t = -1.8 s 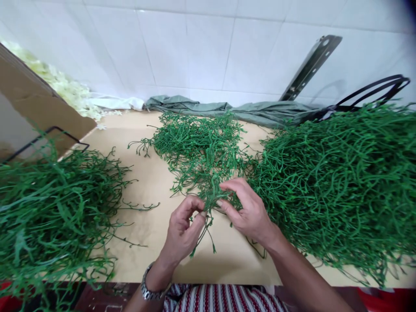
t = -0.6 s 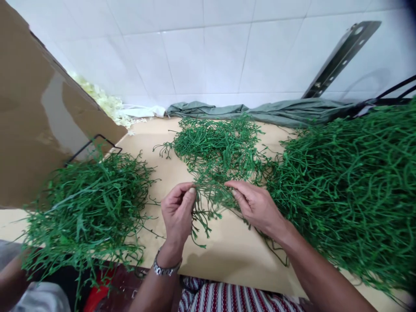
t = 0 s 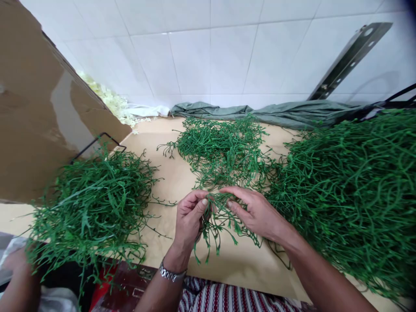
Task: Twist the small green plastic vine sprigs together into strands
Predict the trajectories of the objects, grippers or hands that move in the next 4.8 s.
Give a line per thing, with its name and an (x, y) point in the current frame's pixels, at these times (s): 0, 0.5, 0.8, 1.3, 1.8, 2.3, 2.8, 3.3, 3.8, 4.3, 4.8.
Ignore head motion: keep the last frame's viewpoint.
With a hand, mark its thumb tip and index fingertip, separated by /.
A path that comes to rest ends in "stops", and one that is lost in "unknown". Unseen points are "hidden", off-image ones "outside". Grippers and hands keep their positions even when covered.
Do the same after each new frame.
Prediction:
small bunch of green plastic vine sprigs: (217, 212) (223, 216) (228, 219) (240, 219) (244, 227) (250, 229) (263, 243) (254, 225) (238, 230) (235, 230) (243, 228)
left hand: (209, 199)/(210, 200) (223, 205)/(220, 202) (227, 207)/(224, 204) (227, 213)/(231, 207) (228, 218)/(237, 218) (234, 227)/(237, 236) (229, 227)/(228, 236) (221, 212)/(224, 208) (226, 203)/(224, 201) (229, 207)/(225, 205) (240, 210)/(233, 206)
right hand: (230, 202)/(218, 191) (230, 217)/(226, 182) (224, 214)/(223, 196) (238, 208)/(232, 207) (242, 218)/(233, 209) (255, 225)/(247, 229) (287, 235)/(281, 241) (269, 223)/(262, 211) (250, 230)/(245, 220) (240, 225)/(234, 224) (237, 225)/(238, 227)

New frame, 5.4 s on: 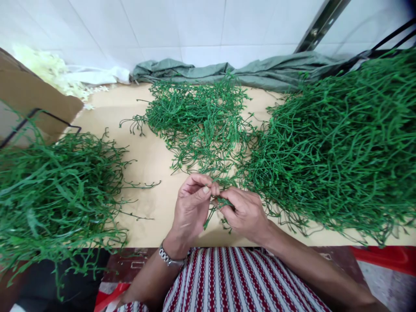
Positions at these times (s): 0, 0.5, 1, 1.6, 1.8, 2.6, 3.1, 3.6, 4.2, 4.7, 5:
small bunch of green plastic vine sprigs: (221, 205) (221, 212) (226, 216) (229, 203) (229, 206) (232, 215) (227, 221) (236, 202) (228, 204) (229, 205) (248, 233)
left hand: (214, 189)/(208, 187) (213, 189)/(204, 186) (216, 192)/(208, 188) (218, 188)/(213, 180) (222, 194)/(220, 180) (226, 198)/(224, 195) (224, 189)/(220, 190) (205, 174)/(202, 178) (216, 183)/(215, 184) (222, 179)/(217, 180) (204, 171)/(196, 170)
right hand: (224, 199)/(219, 204) (222, 207)/(219, 216) (226, 213)/(228, 225) (227, 196)/(226, 202) (228, 196)/(229, 206) (223, 206)/(230, 214) (222, 208)/(237, 216) (246, 202)/(247, 213) (219, 195)/(220, 195) (222, 202)/(229, 211) (238, 231)/(245, 239)

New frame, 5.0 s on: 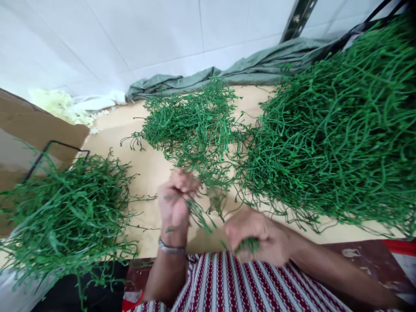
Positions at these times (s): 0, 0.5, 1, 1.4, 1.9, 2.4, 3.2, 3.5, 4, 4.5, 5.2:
small bunch of green plastic vine sprigs: (240, 239) (230, 195) (228, 199) (233, 194) (227, 196) (234, 206) (241, 205) (244, 205) (248, 209) (299, 228) (242, 205)
left hand: (194, 181)/(186, 181) (202, 171)/(199, 172) (204, 182)/(203, 181) (198, 185)/(196, 179) (208, 188)/(204, 189) (211, 189)/(205, 189) (231, 207)/(231, 216) (233, 208)/(237, 217) (236, 213)/(243, 222) (217, 212)/(221, 226) (238, 200)/(235, 198)
right hand: (231, 238)/(241, 245) (235, 190)/(228, 192) (222, 198)/(221, 201) (229, 193)/(228, 194) (228, 192)/(222, 191) (230, 210)/(227, 205) (239, 200)/(232, 201) (235, 214)/(226, 198) (238, 213)/(238, 209) (276, 225)/(301, 241) (231, 214)/(229, 200)

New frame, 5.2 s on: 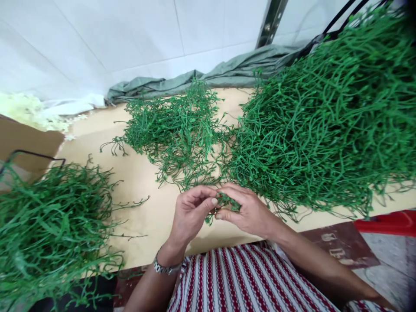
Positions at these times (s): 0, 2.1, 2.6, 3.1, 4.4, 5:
small bunch of green plastic vine sprigs: (224, 204) (237, 233) (240, 208) (274, 186) (230, 211) (224, 215)
left hand: (220, 200)/(217, 198) (223, 228)/(224, 240) (220, 211)/(218, 220) (206, 209)/(203, 217) (206, 218)/(210, 221) (208, 219)/(208, 221)
right hand: (215, 213)/(212, 200) (234, 245)/(247, 243) (229, 211)/(227, 215) (259, 181)/(254, 185) (217, 214)/(218, 214) (218, 216)/(209, 207)

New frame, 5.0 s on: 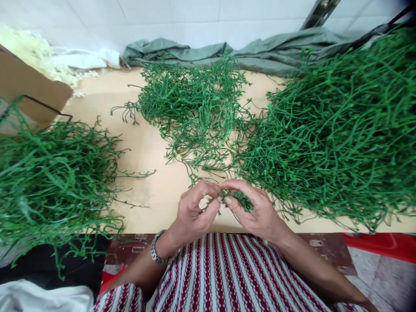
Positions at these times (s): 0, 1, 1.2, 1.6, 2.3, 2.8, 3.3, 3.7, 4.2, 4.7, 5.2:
small bunch of green plastic vine sprigs: (237, 199) (240, 218) (264, 201) (273, 196) (234, 197) (281, 214) (247, 183) (227, 186) (225, 197) (212, 173) (204, 181)
tangled green plastic vine sprigs: hidden hidden hidden hidden hidden (208, 187) (208, 187) (208, 187) (202, 196) (186, 201) (173, 198)
left hand: (218, 200)/(219, 202) (226, 213)/(215, 227) (227, 201)/(219, 209) (226, 183)/(216, 192) (226, 179)/(221, 186) (187, 151)/(184, 161) (181, 165)/(185, 175) (130, 244)/(174, 233) (205, 192)/(210, 187) (187, 201)/(193, 200) (179, 190)/(181, 188)
right hand: (228, 200)/(221, 189) (244, 218)/(237, 225) (249, 206)/(246, 213) (254, 189)/(247, 191) (224, 193)/(222, 198) (252, 214)/(248, 220) (237, 183)/(228, 174) (225, 187)/(215, 180) (219, 197)/(211, 189) (218, 177)/(204, 165) (186, 194)/(177, 172)

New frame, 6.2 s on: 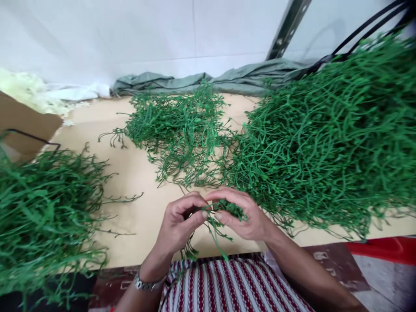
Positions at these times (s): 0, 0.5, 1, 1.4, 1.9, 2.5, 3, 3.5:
small bunch of green plastic vine sprigs: (228, 208) (222, 214) (229, 236) (237, 250) (257, 210) (253, 207) (234, 207) (229, 212)
tangled green plastic vine sprigs: (208, 225) (199, 236) (194, 247) (191, 243) (187, 229) (190, 231) (191, 227) (194, 226)
left hand: (209, 214)/(211, 211) (208, 216)/(207, 223) (201, 232)/(200, 248) (201, 243)/(199, 262) (201, 219)/(200, 231) (204, 213)/(202, 221) (198, 214)/(197, 213) (203, 214)/(200, 215)
right hand: (216, 214)/(206, 202) (212, 218)/(209, 215) (219, 234)/(224, 235) (225, 253)/(229, 250) (231, 213)/(225, 212) (228, 213)/(238, 222) (219, 210)/(225, 204) (214, 221)/(202, 196)

